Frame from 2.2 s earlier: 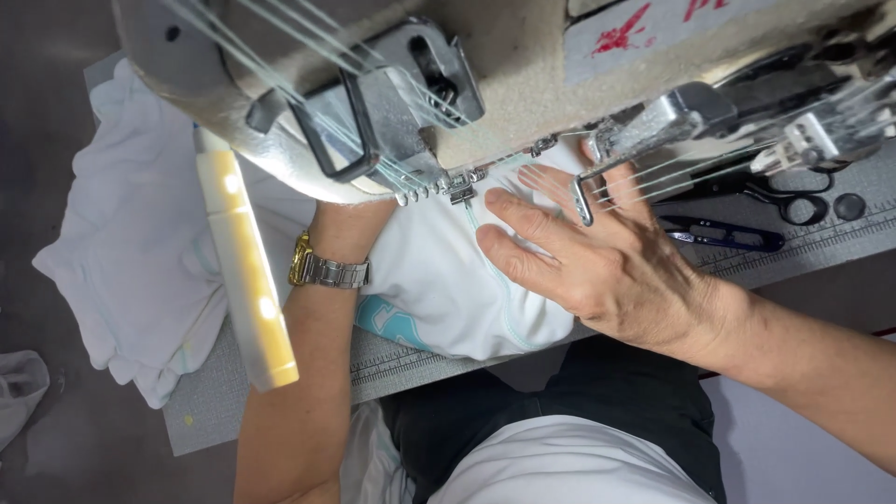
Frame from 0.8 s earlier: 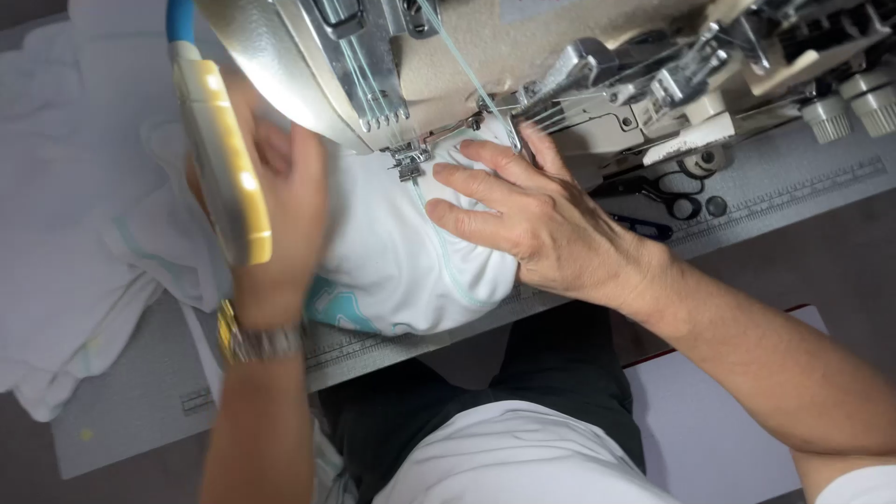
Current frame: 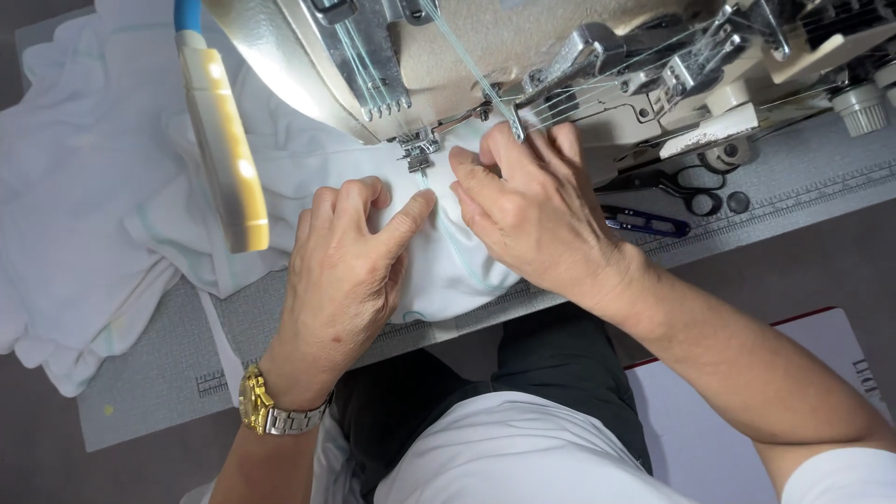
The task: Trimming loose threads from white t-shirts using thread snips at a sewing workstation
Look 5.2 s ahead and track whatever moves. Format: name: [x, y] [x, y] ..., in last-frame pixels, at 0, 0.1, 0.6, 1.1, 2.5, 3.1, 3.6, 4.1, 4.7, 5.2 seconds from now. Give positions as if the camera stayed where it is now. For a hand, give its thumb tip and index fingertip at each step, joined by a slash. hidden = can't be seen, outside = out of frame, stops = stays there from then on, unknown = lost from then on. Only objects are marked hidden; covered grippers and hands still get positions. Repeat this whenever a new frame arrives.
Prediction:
white t-shirt with teal stitching and print: [427, 245] [429, 243] [434, 244] [432, 240] [386, 222] [388, 223] [386, 212] [399, 200] [395, 190] [397, 193]
left hand: [390, 243]/[426, 193] [392, 246]/[427, 194] [394, 245]/[429, 192] [386, 247]/[429, 198] [300, 269]/[291, 253] [354, 252]/[365, 256] [438, 269]/[435, 252] [417, 258]/[428, 252] [426, 228]/[427, 205] [428, 242]/[430, 203]
right hand: [458, 186]/[454, 154] [456, 186]/[460, 150] [458, 182]/[464, 149] [465, 151]/[482, 128] [494, 221]/[508, 228] [508, 259]/[502, 207] [493, 264]/[481, 220] [523, 295]/[480, 223] [533, 188]/[469, 176] [509, 224]/[440, 191]

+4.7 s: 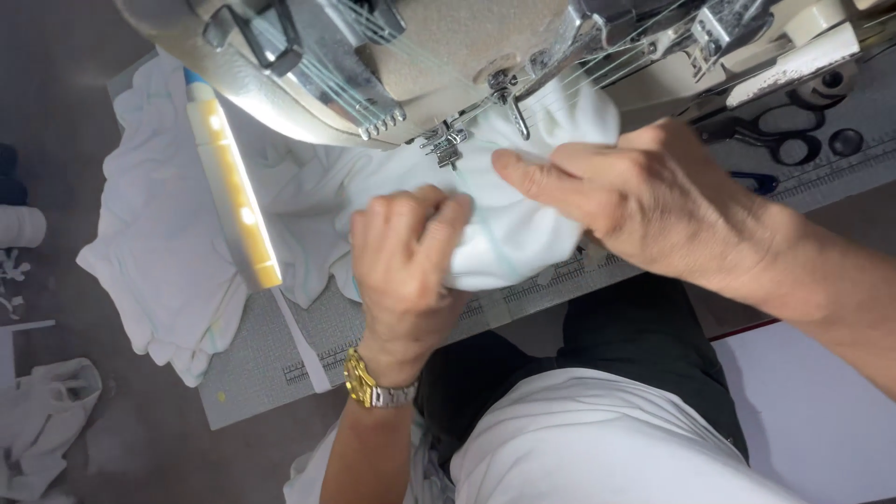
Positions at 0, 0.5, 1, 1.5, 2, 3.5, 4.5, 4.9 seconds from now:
white t-shirt with teal stitching and print: [427, 182] [430, 183] [418, 183] [421, 173] [429, 177] [462, 215] [418, 205] [288, 186]
left hand: [462, 217]/[460, 194] [466, 231]/[464, 190] [457, 250]/[467, 196] [447, 257]/[462, 188] [445, 270]/[466, 194] [477, 273]/[450, 176] [397, 88]/[384, 85] [401, 67]/[362, 74]
right hand: [576, 159]/[503, 157] [553, 202]/[474, 176] [531, 173]/[517, 191] [510, 188]/[515, 182] [524, 168]/[496, 184] [530, 150]/[488, 142] [510, 235]/[471, 205] [430, 230]/[416, 200]

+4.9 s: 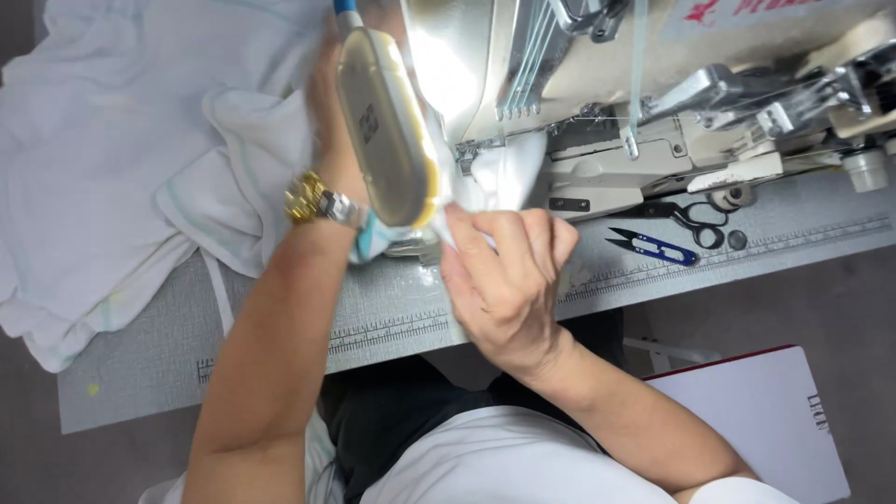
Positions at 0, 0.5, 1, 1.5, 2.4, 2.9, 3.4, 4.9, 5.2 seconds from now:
white t-shirt with teal stitching and print: [287, 161] [357, 237] [328, 225] [356, 222] [313, 203] [298, 209] [284, 212] [352, 390] [401, 341]
blue thread snips: [655, 248] [655, 248] [655, 248] [655, 248] [568, 223] [498, 204] [473, 196] [275, 248] [482, 207]
left hand: [417, 84]/[380, 78] [384, 131]/[350, 50] [403, 61]/[383, 46] [389, 110]/[382, 47] [329, 300]/[335, 305] [364, 267]/[347, 257] [330, 295]/[327, 259] [300, 346]/[303, 298] [316, 262]/[287, 227]
right hand: [448, 236]/[443, 205] [441, 228]/[451, 171] [373, 209]/[370, 187] [451, 220]/[440, 214] [658, 254]/[642, 228] [494, 219]/[515, 211] [462, 202]/[482, 196] [228, 302]/[327, 279] [421, 230]/[452, 245]

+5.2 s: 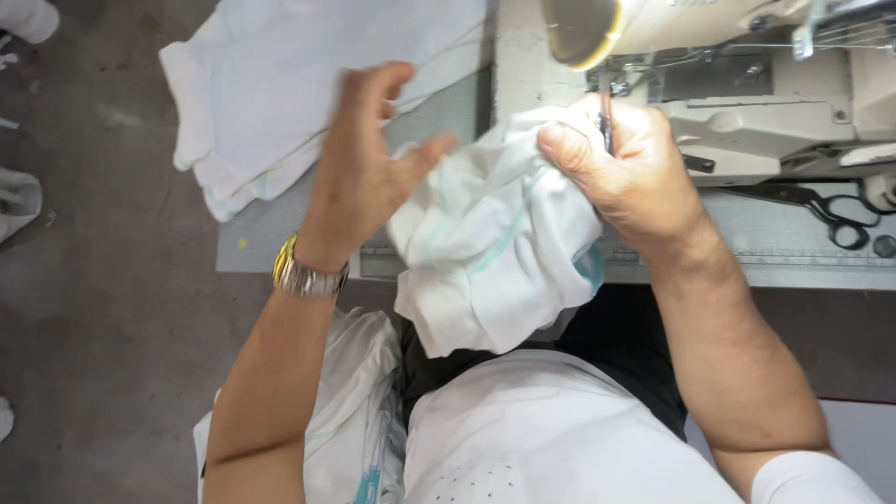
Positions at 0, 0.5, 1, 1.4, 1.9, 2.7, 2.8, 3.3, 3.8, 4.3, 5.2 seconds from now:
white t-shirt with teal stitching and print: [497, 238] [558, 229] [575, 220] [578, 213] [563, 221] [572, 205] [570, 206] [580, 205] [584, 208] [534, 238] [516, 234]
blue thread snips: [606, 119] [747, 140] [808, 140] [807, 203] [629, 238] [622, 249] [615, 247] [598, 240] [595, 241] [654, 208] [681, 211]
left hand: [447, 144]/[432, 108] [481, 209]/[496, 214] [518, 199]/[494, 224] [553, 161]/[519, 199] [576, 170]/[527, 183] [570, 142]/[583, 126] [571, 142]/[586, 123] [578, 153]/[594, 126] [581, 159]/[596, 128] [533, 228]/[584, 144] [541, 196]/[500, 201]
right hand: [540, 137]/[565, 158] [685, 128]/[677, 154] [745, 122]/[728, 172] [785, 156]/[760, 143] [585, 208]/[589, 220] [602, 264]/[604, 238] [592, 258]/[606, 239] [574, 249]/[587, 233] [575, 245]/[586, 247] [574, 242]/[588, 149] [618, 194]/[613, 197]

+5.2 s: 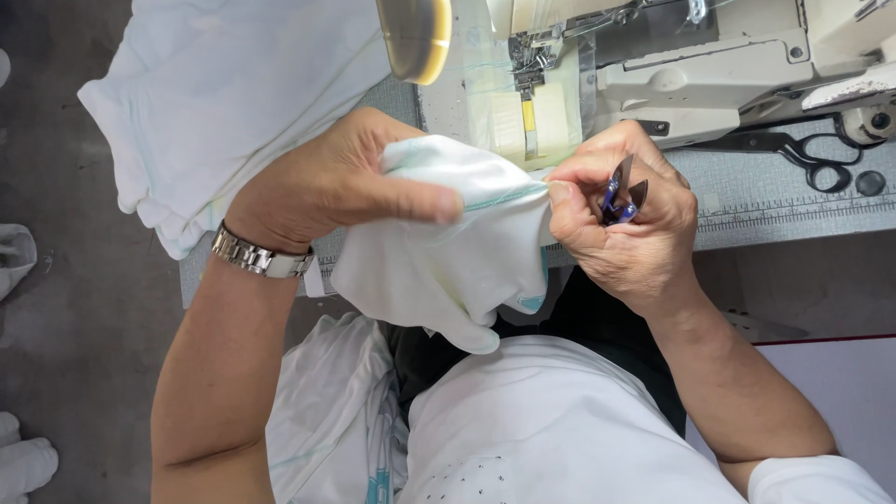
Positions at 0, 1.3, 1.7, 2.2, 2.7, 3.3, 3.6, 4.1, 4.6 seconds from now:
white t-shirt with teal stitching and print: [448, 245] [467, 234] [469, 233] [448, 260] [442, 209] [444, 236] [457, 217] [456, 228] [452, 233]
blue thread snips: [620, 196] [557, 216] [556, 215] [544, 205] [575, 159] [560, 224] [574, 227] [599, 233] [556, 201]
left hand: [462, 203]/[421, 214] [469, 184]/[409, 192] [469, 185]/[412, 195] [451, 248]/[441, 241] [430, 99]/[458, 100] [403, 152]/[416, 141] [408, 209]/[402, 191] [400, 220]/[372, 209] [443, 221]/[407, 201]
right hand: [557, 181]/[550, 187] [534, 224]/[545, 210] [538, 217]/[547, 214] [516, 249]/[504, 199] [530, 201]/[511, 146] [498, 243]/[508, 229] [457, 265]/[446, 277] [523, 219]/[530, 195] [487, 193]/[491, 201]

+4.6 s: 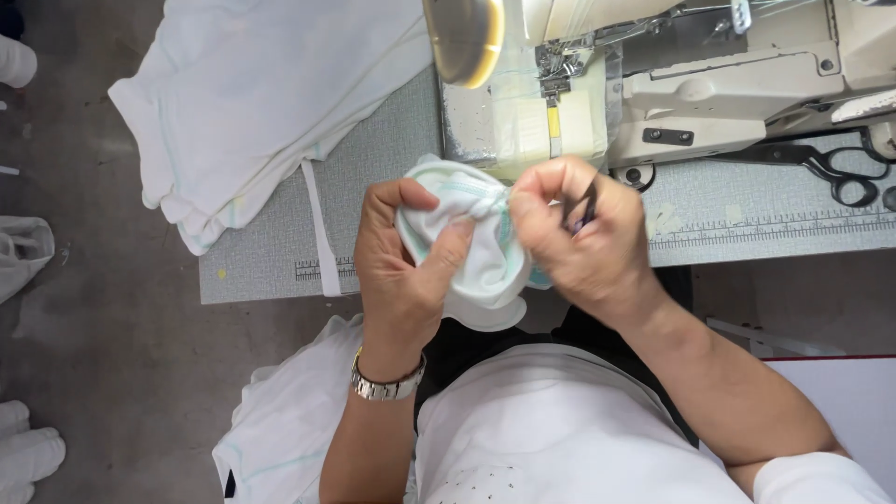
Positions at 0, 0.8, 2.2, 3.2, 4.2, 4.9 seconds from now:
white t-shirt with teal stitching and print: [476, 238] [470, 238] [480, 239] [437, 228] [464, 224] [453, 223]
blue thread snips: [581, 210] [548, 225] [557, 281] [521, 264] [598, 263] [574, 203]
left hand: [468, 226]/[433, 205] [452, 215]/[441, 186] [453, 219]/[443, 189] [456, 251]/[441, 209] [443, 219]/[439, 173] [502, 239]/[462, 185]
right hand: [512, 199]/[515, 208] [525, 246]/[500, 207] [539, 317]/[522, 279] [514, 259]/[483, 237] [540, 228]/[535, 215] [531, 223]/[541, 241]

